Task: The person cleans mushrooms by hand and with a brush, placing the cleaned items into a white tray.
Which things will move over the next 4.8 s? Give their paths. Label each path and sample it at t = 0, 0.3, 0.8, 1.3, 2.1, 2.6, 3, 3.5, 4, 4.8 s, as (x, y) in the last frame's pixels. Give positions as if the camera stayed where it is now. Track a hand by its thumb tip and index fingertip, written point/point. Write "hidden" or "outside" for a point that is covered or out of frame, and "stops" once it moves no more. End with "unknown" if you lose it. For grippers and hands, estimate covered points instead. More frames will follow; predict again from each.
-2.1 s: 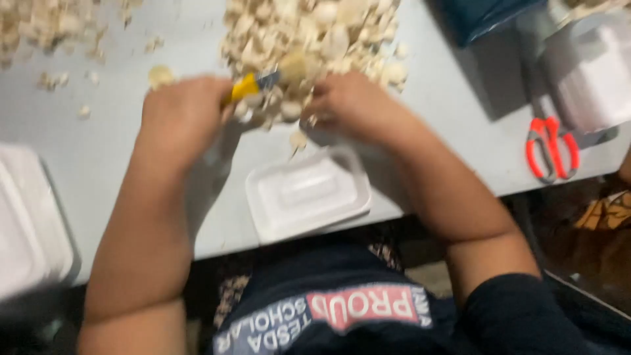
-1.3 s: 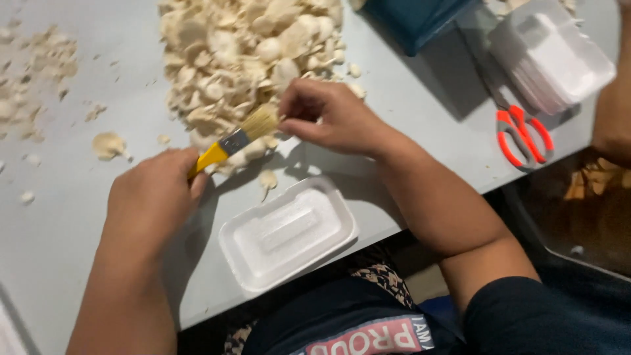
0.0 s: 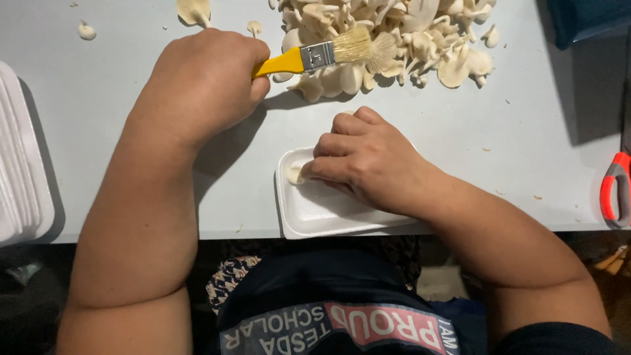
yellow-handled brush: (304, 59) (299, 54) (299, 63) (289, 46) (288, 50) (297, 68) (307, 71) (312, 77) (296, 68) (289, 45)
round mushroom with thin stem: (348, 123) (348, 123) (341, 131) (352, 120) (371, 101) (356, 102) (396, 67) (389, 64) (383, 68) (301, 189)
left hand: (252, 82)/(243, 86) (247, 80)/(236, 85) (243, 87)/(230, 97) (231, 81)/(226, 87) (238, 80)/(229, 89) (254, 90)/(246, 102) (265, 95)/(258, 100) (269, 98)/(270, 104) (255, 92)/(262, 91) (249, 72)/(245, 86)
right hand: (306, 169)/(307, 171) (364, 130)/(361, 110) (341, 139)/(330, 130) (337, 154)/(335, 134) (415, 54)/(437, 73) (360, 112)/(356, 108) (407, 64)/(411, 50) (406, 62)/(402, 41) (400, 70)/(404, 51) (350, 141)/(353, 126)

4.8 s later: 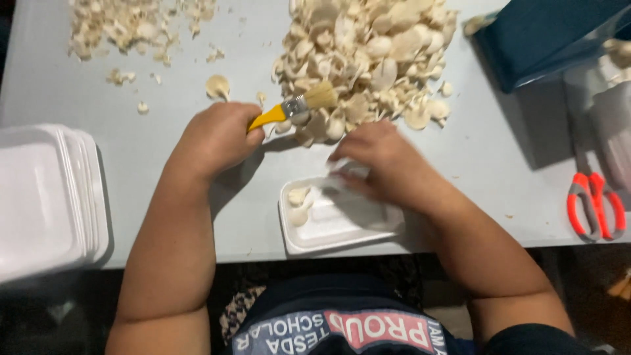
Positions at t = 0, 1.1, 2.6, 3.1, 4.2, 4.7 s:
yellow-handled brush: (286, 109) (302, 131) (298, 120) (303, 123) (289, 114) (295, 121)
small white mushroom: hidden (360, 112) (367, 104) (364, 106) (305, 201) (300, 198)
left hand: (257, 130)/(254, 139) (271, 145)/(274, 154) (270, 138)/(268, 143) (271, 144)/(266, 148) (250, 137)/(243, 143) (255, 143)/(249, 146)
right hand: (334, 175)/(335, 164) (352, 107)/(356, 92) (373, 108)/(374, 98) (365, 109)/(367, 102) (319, 207)/(319, 196) (314, 207)/(324, 191)

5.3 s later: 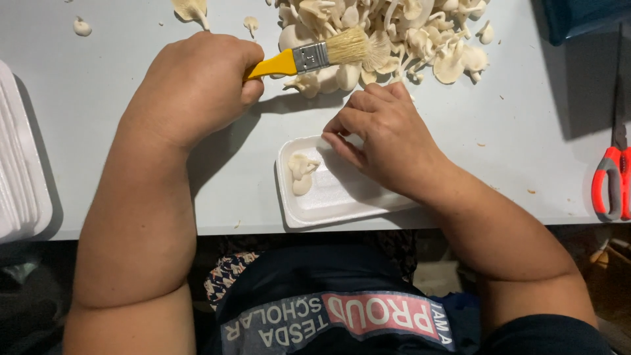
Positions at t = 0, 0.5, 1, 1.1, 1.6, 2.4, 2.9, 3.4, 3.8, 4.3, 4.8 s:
yellow-handled brush: (297, 59) (293, 59) (290, 54) (291, 50) (295, 57) (286, 52) (314, 81) (314, 82) (306, 84) (315, 82) (305, 71)
white foam tray: (347, 181) (347, 181) (347, 181) (353, 176) (341, 161) (335, 162) stops
pale stemmed mushroom: hidden hidden hidden hidden hidden (396, 84) (391, 79) (389, 74) (392, 71) (382, 80) (382, 74)
left hand: (242, 87)/(235, 92) (241, 88)/(234, 93) (242, 84)/(234, 88) (243, 80)/(231, 88) (249, 85)/(238, 86) (233, 83)/(220, 85) (266, 101)/(254, 105) (267, 99)/(257, 108) (262, 99)/(252, 107) (266, 100)/(253, 106) (257, 93)/(250, 103)
right hand: (324, 136)/(335, 133) (336, 125)/(341, 132) (329, 211)/(323, 202) (316, 244)/(306, 210) (308, 218)/(301, 213) (478, 45)/(510, 22) (410, 85)/(415, 84) (398, 79)/(409, 80) (406, 75)/(418, 76) (388, 87)/(395, 85) (394, 81)/(405, 80)

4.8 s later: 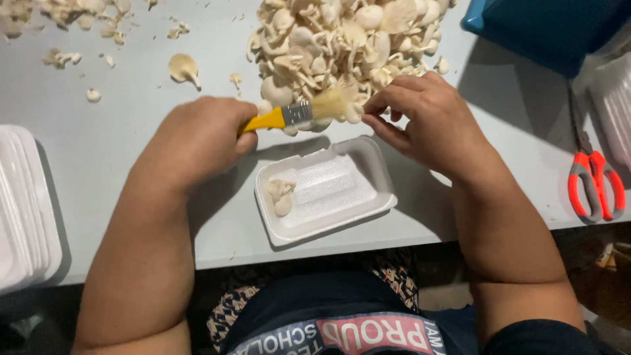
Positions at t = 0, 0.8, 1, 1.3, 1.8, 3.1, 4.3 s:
yellow-handled brush: (286, 115) (289, 117) (286, 116) (279, 112) (277, 119) (282, 129) (284, 125)
pale stemmed mushroom: (354, 111) (287, 221) (292, 218) stops
left hand: (245, 138)/(240, 146) (256, 137)/(250, 142) (252, 137)/(249, 142) (246, 133)/(248, 136) (238, 138)/(234, 147) (250, 147)/(242, 157) (251, 143)/(248, 155)
right hand: (363, 117)/(372, 115) (294, 217)/(304, 212) (303, 214)/(313, 201) (335, 147)/(339, 127) (359, 147)/(360, 144) (368, 69)/(363, 63) (390, 65)/(383, 51)

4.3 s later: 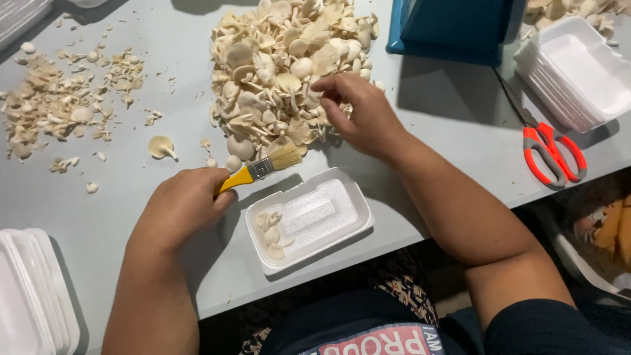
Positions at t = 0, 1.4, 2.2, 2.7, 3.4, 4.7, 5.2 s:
yellow-handled brush: (251, 172) (248, 169) (237, 168) (238, 163) (246, 159) (254, 172) (250, 171)
small cream mushroom: hidden (295, 137) (309, 121) (293, 166) (282, 236) stops
left hand: (225, 193)/(226, 204) (229, 191)/(221, 199) (219, 187)/(207, 199) (217, 188)/(209, 192) (213, 188)/(210, 193) (228, 193)/(225, 200) (227, 191)/(221, 202)
right hand: (323, 102)/(314, 92) (307, 129)/(297, 125) (317, 111)/(316, 109) (301, 163)/(300, 162) (284, 228)/(286, 225) (328, 123)/(331, 121) (312, 119)/(313, 114)

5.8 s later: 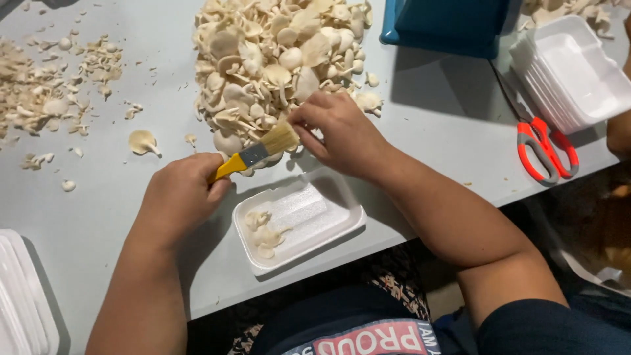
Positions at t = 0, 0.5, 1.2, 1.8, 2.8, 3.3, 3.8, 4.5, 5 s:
yellow-handled brush: (244, 159) (165, 126) (144, 115) (133, 118) (246, 174) (214, 157) (253, 172) (261, 174) (182, 130)
tiny cream mushroom: (293, 132) (285, 157) (271, 221) stops
tiny round-capped mushroom: (198, 159) (198, 159) (198, 159) (198, 159) (295, 162) (292, 219) stops
left hand: (224, 179)/(221, 184) (148, 162)/(149, 166) (134, 152)/(137, 159) (125, 157)/(126, 168) (218, 200)/(218, 201) (186, 186)/(178, 200) (221, 197)/(214, 207) (236, 196)/(219, 205) (169, 162)/(164, 169)
right hand: (295, 130)/(292, 125) (285, 160)/(283, 161) (261, 223)/(264, 212) (203, 157)/(190, 141) (298, 155)/(304, 154) (298, 205)/(312, 211) (309, 210)/(306, 205) (412, 221)/(413, 206) (327, 197)/(333, 192)

